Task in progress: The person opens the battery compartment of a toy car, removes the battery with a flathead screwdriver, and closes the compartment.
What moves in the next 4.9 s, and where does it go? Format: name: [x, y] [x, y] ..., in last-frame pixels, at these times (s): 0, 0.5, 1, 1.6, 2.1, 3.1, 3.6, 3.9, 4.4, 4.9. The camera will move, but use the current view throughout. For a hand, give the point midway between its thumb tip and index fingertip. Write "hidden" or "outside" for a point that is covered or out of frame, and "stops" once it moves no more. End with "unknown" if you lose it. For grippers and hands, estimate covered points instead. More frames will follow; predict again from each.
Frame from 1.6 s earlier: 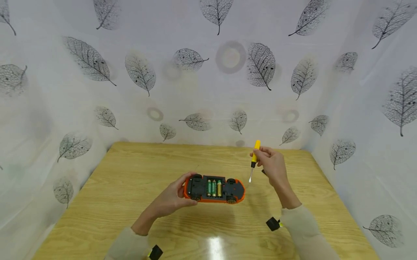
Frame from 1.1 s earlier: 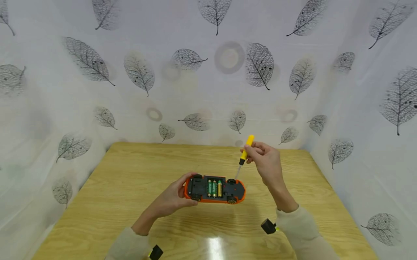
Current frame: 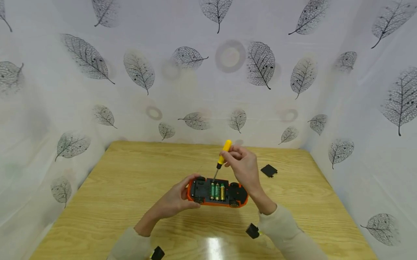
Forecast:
yellow-handled screwdriver: [222, 158] [219, 162] [221, 161] [223, 161] [227, 159] [232, 166] [231, 168] [231, 169] [229, 171] [230, 175]
right hand: [222, 152] [218, 157] [219, 155] [222, 153] [228, 152] [234, 159] [232, 163] [231, 164] [229, 167] [230, 171]

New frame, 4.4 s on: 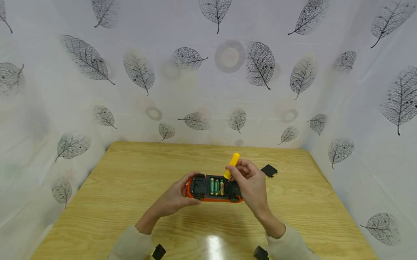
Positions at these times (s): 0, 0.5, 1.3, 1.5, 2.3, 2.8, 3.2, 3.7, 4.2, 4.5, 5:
orange toy car: [217, 188] [217, 187] [216, 186] [216, 186] [214, 183] [211, 182] [211, 184] [213, 190] [214, 191] stops
yellow-handled screwdriver: [229, 171] [230, 175] [227, 184] [227, 187] [224, 194] [222, 198] [230, 190] [238, 178] [236, 176] [234, 176] [235, 172]
green AA battery: [212, 186] [212, 185] [211, 184] [211, 184] [208, 181] [206, 179] [206, 182] [208, 188] [209, 189] stops
right hand: [229, 167] [230, 171] [226, 184] [226, 185] [223, 198] [222, 202] [232, 190] [240, 177] [237, 174] [236, 175] [236, 170]

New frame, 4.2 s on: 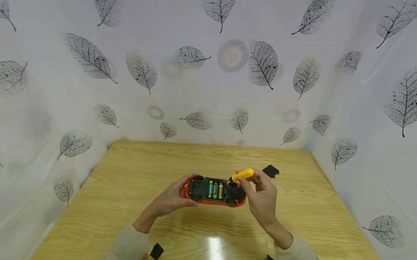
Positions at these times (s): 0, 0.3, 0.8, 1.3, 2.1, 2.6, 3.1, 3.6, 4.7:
yellow-handled screwdriver: [238, 176] [236, 176] [237, 173] [235, 167] [232, 161] [232, 160] [231, 159] [231, 159] [253, 157]
right hand: [239, 175] [238, 175] [238, 170] [234, 163] [231, 159] [231, 156] [230, 152] [230, 152] [255, 151]

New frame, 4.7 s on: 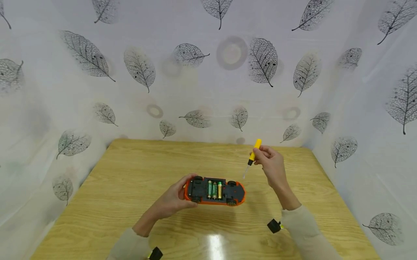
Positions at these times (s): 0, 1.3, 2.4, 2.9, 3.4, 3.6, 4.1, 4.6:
yellow-handled screwdriver: [253, 155] [260, 169] [255, 174] stops
right hand: [254, 149] [261, 163] [255, 169] [251, 170] [250, 170] [250, 171] [251, 170] [252, 162]

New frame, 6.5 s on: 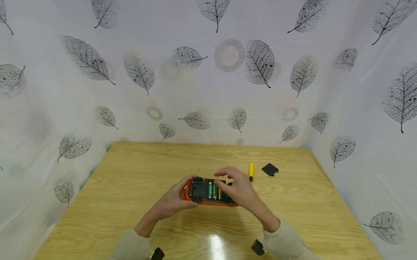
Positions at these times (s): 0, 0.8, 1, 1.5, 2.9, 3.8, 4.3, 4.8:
green AA battery: [210, 190] [211, 191] [212, 191] [213, 191] [218, 181] [258, 172] [275, 174] [278, 181]
right hand: [214, 180] [210, 187] [210, 187] [212, 186] [218, 179] [259, 167] [275, 168] [278, 174]

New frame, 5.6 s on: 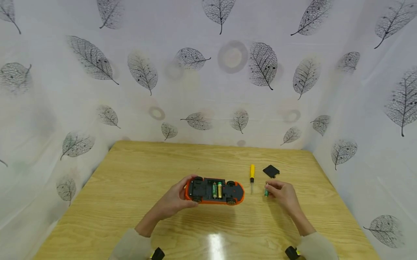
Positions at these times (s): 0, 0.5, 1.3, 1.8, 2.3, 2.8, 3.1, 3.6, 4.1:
right hand: [266, 185] [263, 186] [261, 188] [261, 187] [265, 184] [263, 176] [251, 178] [229, 187] [219, 193]

